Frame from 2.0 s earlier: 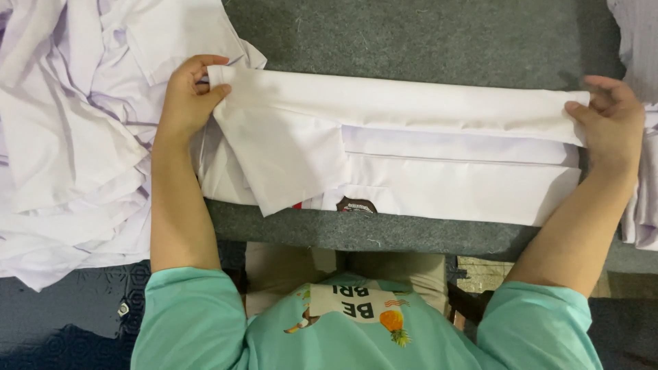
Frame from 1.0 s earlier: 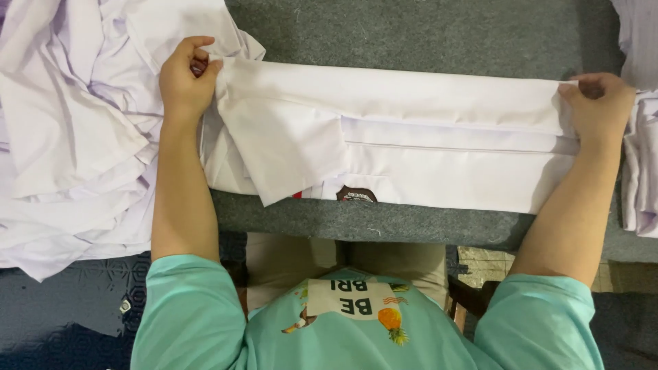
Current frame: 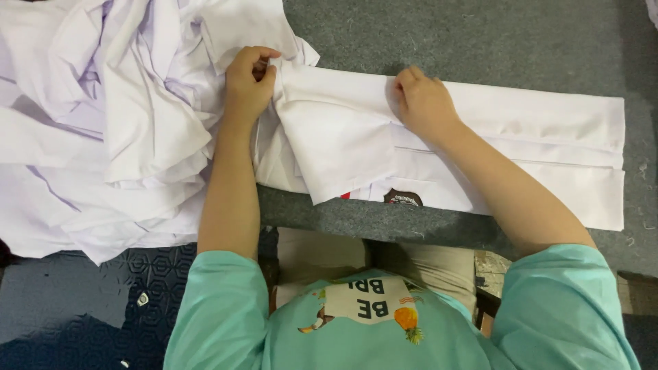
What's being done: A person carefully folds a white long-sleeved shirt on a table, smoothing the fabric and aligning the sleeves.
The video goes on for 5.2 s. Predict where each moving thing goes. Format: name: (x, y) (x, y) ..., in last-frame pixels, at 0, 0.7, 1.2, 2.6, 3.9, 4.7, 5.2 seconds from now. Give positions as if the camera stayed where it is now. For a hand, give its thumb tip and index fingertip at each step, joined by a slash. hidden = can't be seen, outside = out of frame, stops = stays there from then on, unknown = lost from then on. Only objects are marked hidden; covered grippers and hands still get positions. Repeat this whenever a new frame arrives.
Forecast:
left hand: (269, 69)/(277, 57) (276, 69)/(287, 67) (274, 70)/(285, 68) (281, 68)/(284, 64) (276, 70)/(282, 55) (333, 122)/(347, 112) (333, 138)/(338, 117)
right hand: (400, 90)/(404, 91) (369, 181)/(352, 154) (378, 188)/(357, 174) (373, 105)/(391, 118) (356, 200)/(331, 183) (354, 185)/(333, 167) (381, 122)/(373, 116)

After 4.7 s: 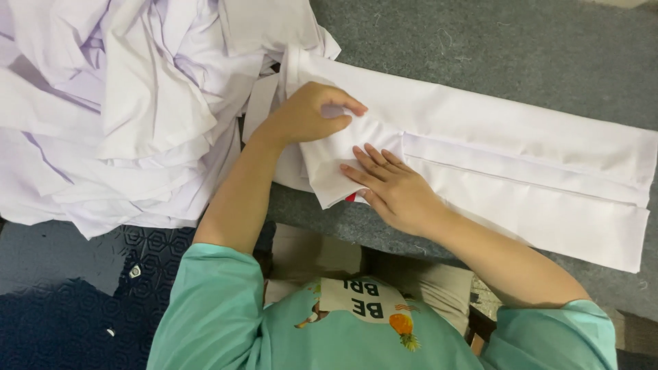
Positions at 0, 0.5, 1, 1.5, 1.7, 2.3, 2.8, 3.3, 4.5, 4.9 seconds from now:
left hand: (348, 123)/(364, 115) (347, 141)/(354, 119) (321, 104)/(322, 100) (325, 98)/(317, 108) (324, 99)/(318, 106) (326, 96)/(330, 90) (318, 104)/(328, 97) (339, 85)/(322, 70) (393, 138)/(389, 102) (395, 142)/(378, 92)
right hand: (362, 191)/(342, 170) (399, 129)/(391, 121) (400, 135)/(402, 122) (405, 145)/(407, 115) (408, 129)/(412, 113) (409, 127)/(413, 109) (367, 166)/(362, 130) (404, 130)/(416, 103) (410, 133)/(409, 126) (415, 143)/(414, 126)

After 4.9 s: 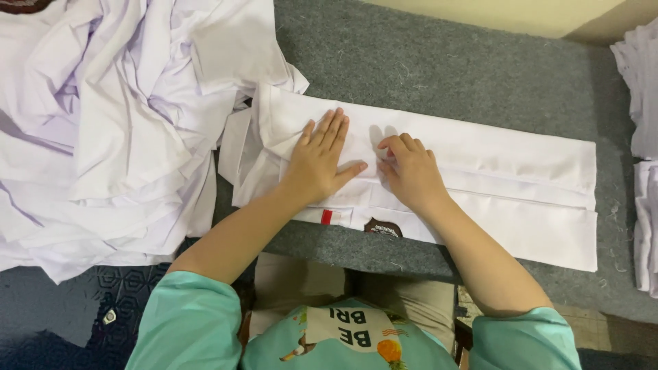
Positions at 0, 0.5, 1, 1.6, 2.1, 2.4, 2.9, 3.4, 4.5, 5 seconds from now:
white shirt with a dark crest and red patch: (411, 176) (407, 176) (407, 176) (411, 178) (411, 179) (412, 180) (407, 176) (410, 177) (411, 174) (424, 182)
left hand: (364, 167)/(346, 122) (323, 148)/(322, 118) (299, 138)/(286, 108) (358, 192)/(347, 154) (345, 149)/(338, 111) (312, 132)/(294, 100) (287, 127)/(267, 98) (313, 117)/(299, 86) (241, 159)/(218, 163) (237, 164)/(233, 173)
right hand: (384, 167)/(381, 151) (336, 196)/(340, 159) (364, 165)/(352, 155) (366, 129)/(369, 126) (344, 160)/(341, 129) (373, 167)/(372, 139) (580, 171)/(602, 160) (492, 146)/(509, 122) (576, 173)/(594, 193) (595, 180)/(604, 201)

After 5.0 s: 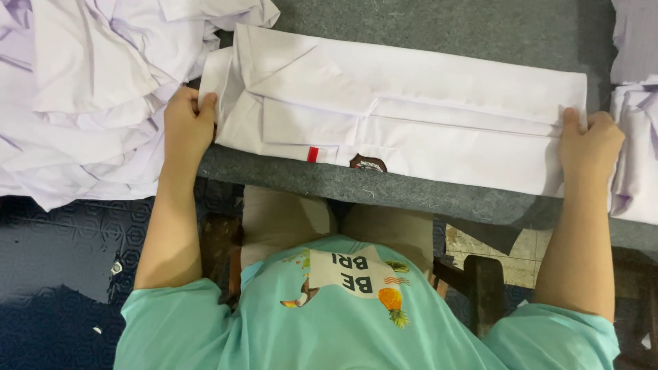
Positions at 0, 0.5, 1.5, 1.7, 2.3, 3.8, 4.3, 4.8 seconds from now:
left hand: (211, 95)/(208, 105) (309, 71)/(288, 41) (339, 95)/(325, 61) (359, 121)/(363, 83) (337, 95)/(316, 64) (292, 67)/(263, 36) (377, 138)/(371, 92) (300, 130)/(285, 92)
right hand: (573, 110)/(581, 131) (418, 114)/(446, 82) (459, 101)/(499, 72) (352, 107)/(367, 70) (521, 103)/(539, 82) (533, 96)/(557, 78) (391, 136)/(410, 97) (481, 150)/(504, 132)

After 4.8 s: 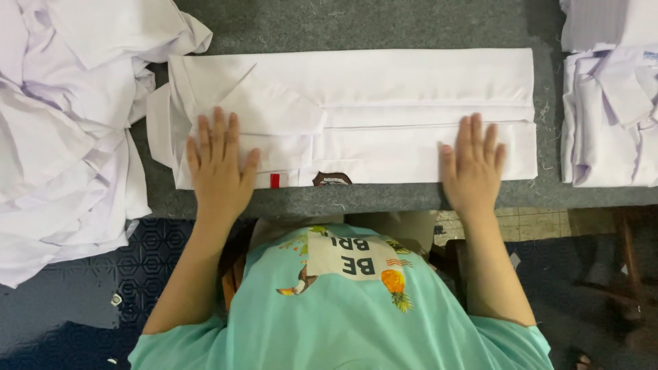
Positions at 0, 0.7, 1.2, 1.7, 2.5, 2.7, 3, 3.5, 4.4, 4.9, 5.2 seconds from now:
left hand: (258, 151)/(234, 116) (190, 149)/(182, 146) (182, 145)/(183, 147) (189, 139)/(182, 129) (292, 138)/(277, 105) (294, 135)/(277, 105) (335, 128)/(324, 96) (339, 140)/(335, 104) (187, 133)/(177, 117) (197, 126)/(182, 119) (197, 127)/(183, 120)
right hand: (443, 141)/(464, 117) (534, 156)/(539, 159) (533, 159)/(539, 164) (523, 152)/(547, 136) (492, 141)/(516, 123) (498, 129)/(537, 118) (351, 129)/(371, 84) (468, 93)/(487, 67) (530, 127)/(533, 136) (524, 123)/(526, 132) (526, 124)/(527, 134)

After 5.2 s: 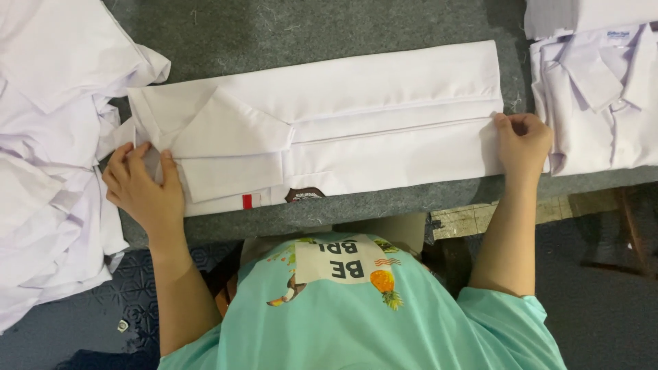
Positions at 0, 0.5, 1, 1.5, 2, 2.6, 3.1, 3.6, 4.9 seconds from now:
white shirt with a dark crest and red patch: (321, 128) (319, 131) (322, 131) (322, 129) (353, 119) (356, 75) (348, 66) (346, 72) (309, 103)
left hand: (165, 154)/(150, 149) (143, 184)/(99, 180) (158, 198)/(145, 187) (176, 182)/(180, 161) (193, 89)/(207, 73) outside (314, 163)/(321, 151) (374, 177)/(371, 173) (284, 249)/(281, 240)
right hand: (499, 115)/(502, 124) (496, 114)/(508, 121) (500, 92)/(515, 99) (488, 88)/(503, 91) (526, 154)/(528, 150) (486, 195)/(486, 189) (475, 114)/(478, 105) (476, 124)/(490, 137) (355, 248)/(357, 238)

